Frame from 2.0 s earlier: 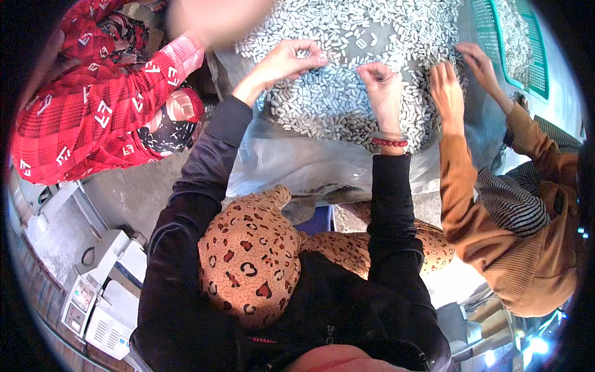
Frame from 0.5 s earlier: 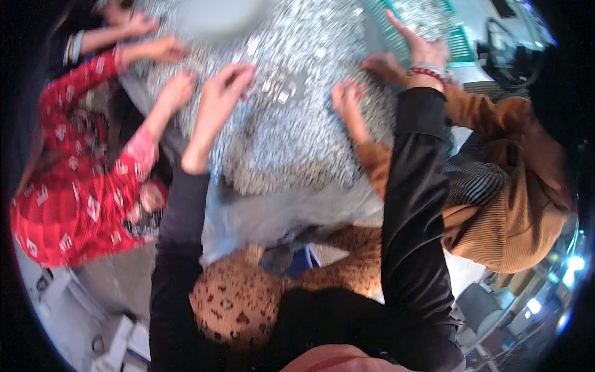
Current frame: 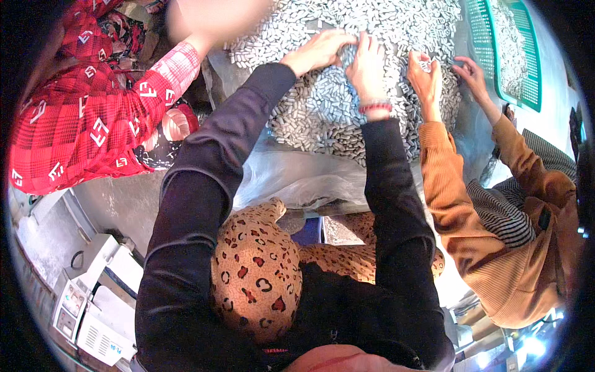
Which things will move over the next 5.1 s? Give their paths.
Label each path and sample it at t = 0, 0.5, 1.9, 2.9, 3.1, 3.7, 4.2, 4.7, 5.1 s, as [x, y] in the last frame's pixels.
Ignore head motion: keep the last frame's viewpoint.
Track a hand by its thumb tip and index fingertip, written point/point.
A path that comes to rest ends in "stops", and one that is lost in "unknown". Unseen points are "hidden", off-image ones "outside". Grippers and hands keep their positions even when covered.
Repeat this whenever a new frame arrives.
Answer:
handful of small white pellets: hidden hidden hidden hidden [400, 99] hidden hidden hidden [400, 139]
left hand: [347, 62]/[362, 44] [330, 76]/[345, 63] [346, 75]/[344, 75] [341, 63]/[338, 57] [336, 69]/[331, 59] [331, 72]/[326, 65] [341, 51]/[339, 44] [336, 55]/[340, 53] [348, 60]/[348, 56]
right hand: [361, 60]/[367, 38] [367, 99]/[365, 93] [384, 75]/[383, 73] [380, 88]/[385, 89] [397, 86]/[392, 79] [379, 75]/[378, 73] [390, 63]/[388, 63] [362, 73]/[365, 71] [394, 126]/[390, 123]

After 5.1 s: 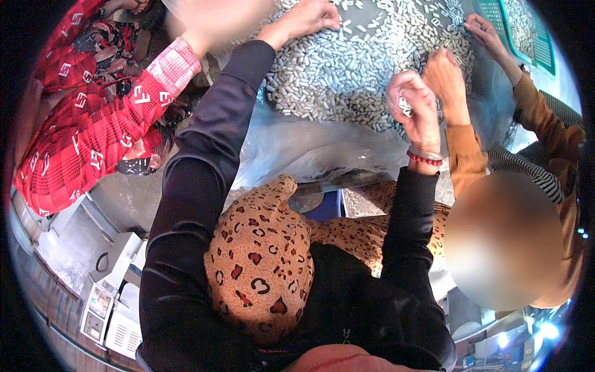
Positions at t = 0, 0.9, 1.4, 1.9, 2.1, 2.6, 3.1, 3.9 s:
handful of small white pellets: [404, 105] hidden hidden hidden hidden hidden hidden [410, 84]
left hand: [335, 23]/[335, 18] [319, 15]/[320, 14] [316, 9]/[311, 8] outside [319, 36]/[315, 37] [309, 40]/[308, 45] [340, 48]/[338, 43] [318, 46]/[321, 43]
right hand: [396, 91]/[391, 87] [383, 54]/[390, 63] [323, 55]/[324, 56] [393, 49]/[384, 44] [379, 44]/[376, 40] [350, 81]/[339, 80] [356, 54]/[353, 52] [428, 72]/[417, 75]

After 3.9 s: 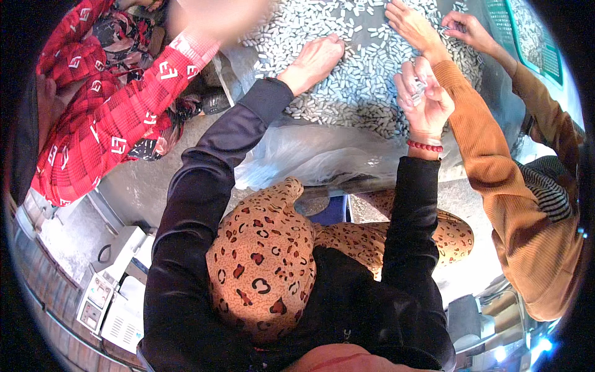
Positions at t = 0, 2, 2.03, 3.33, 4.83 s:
handful of small white pellets: [417, 91] [406, 89] [406, 89] hidden hidden
left hand: [329, 52]/[333, 49] [349, 65]/[345, 63] [349, 65]/[345, 62] [342, 62]/[345, 59] [335, 64]/[334, 58]
right hand: [435, 79]/[425, 82] [419, 70]/[394, 56] [419, 70]/[395, 56] [402, 77]/[399, 79] [362, 38]/[357, 28]

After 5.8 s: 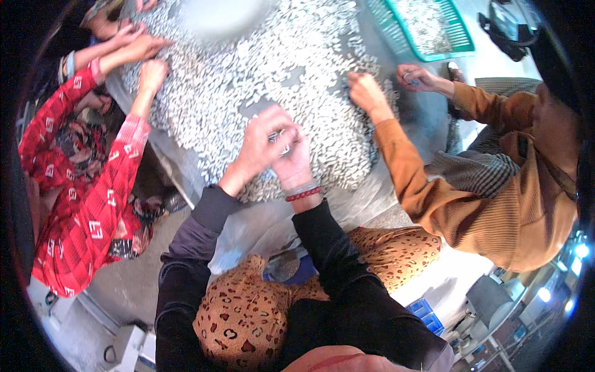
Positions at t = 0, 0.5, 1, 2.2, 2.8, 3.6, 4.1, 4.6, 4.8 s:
left hand: [293, 135]/[288, 131] [216, 127]/[209, 111] [256, 121]/[265, 108] [233, 96]/[230, 63] [259, 139]/[260, 133] [281, 150]/[276, 144] [245, 163]/[248, 158] [264, 146]/[257, 149] [278, 146]/[259, 141]
right hand: [294, 125]/[284, 119] [348, 52]/[345, 27] [314, 149]/[306, 134] [255, 94]/[262, 56] [282, 145]/[279, 134] [308, 160]/[308, 150] [296, 167]/[301, 158] [321, 158]/[316, 158] [322, 160]/[315, 159]

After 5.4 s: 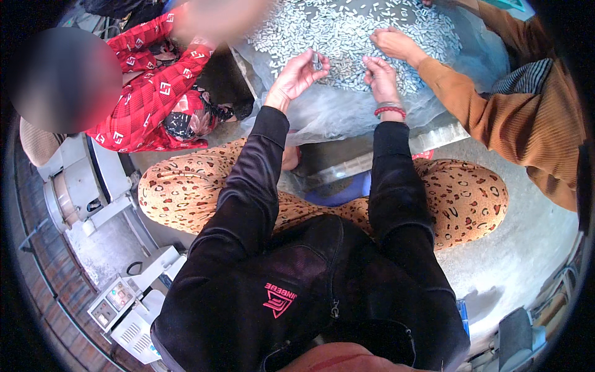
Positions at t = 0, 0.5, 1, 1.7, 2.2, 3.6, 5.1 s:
handful of small white pellets: [317, 61] [309, 58] [303, 56] [308, 56] hidden [281, 48] hidden
left hand: [309, 48]/[320, 59] [334, 78]/[328, 73] [320, 59]/[317, 52] [295, 39]/[309, 47] [328, 63]/[315, 61] [275, 34]/[279, 41] [333, 61]/[322, 58]
right hand: [366, 60]/[365, 61] [357, 68]/[366, 63] [384, 53]/[379, 61] [361, 64]/[363, 62] [352, 68]/[357, 67] [359, 56]/[357, 52] [359, 61]/[368, 66]

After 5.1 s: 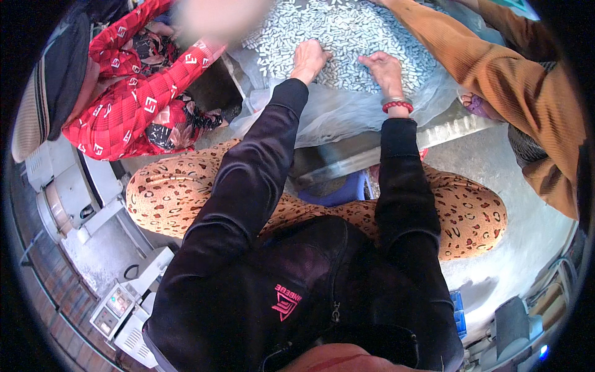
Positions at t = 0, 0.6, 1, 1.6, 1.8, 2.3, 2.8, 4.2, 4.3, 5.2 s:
handful of small white pellets: hidden hidden hidden hidden [386, 69] [379, 64] [372, 61] [380, 72] [375, 75] hidden
handful of small white pellets: hidden hidden [318, 43] [307, 38] [304, 37] [295, 33] hidden hidden [301, 35] [294, 42]
left hand: [331, 56]/[320, 52] [331, 24]/[331, 27] [322, 34]/[325, 36] [322, 31]/[319, 39] [327, 35]/[319, 33] [300, 17]/[305, 17] [307, 54]/[297, 50] [315, 35]/[318, 33] [299, 34]/[305, 27] [292, 44]/[297, 31]
right hand: [361, 58]/[369, 64] [358, 64]/[363, 56] [367, 54]/[369, 49] [373, 49]/[370, 50] [390, 59]/[384, 59] [365, 67]/[368, 64] [372, 47]/[367, 44] [387, 52]/[382, 60] [377, 51]/[373, 60] [332, 79]/[331, 79]

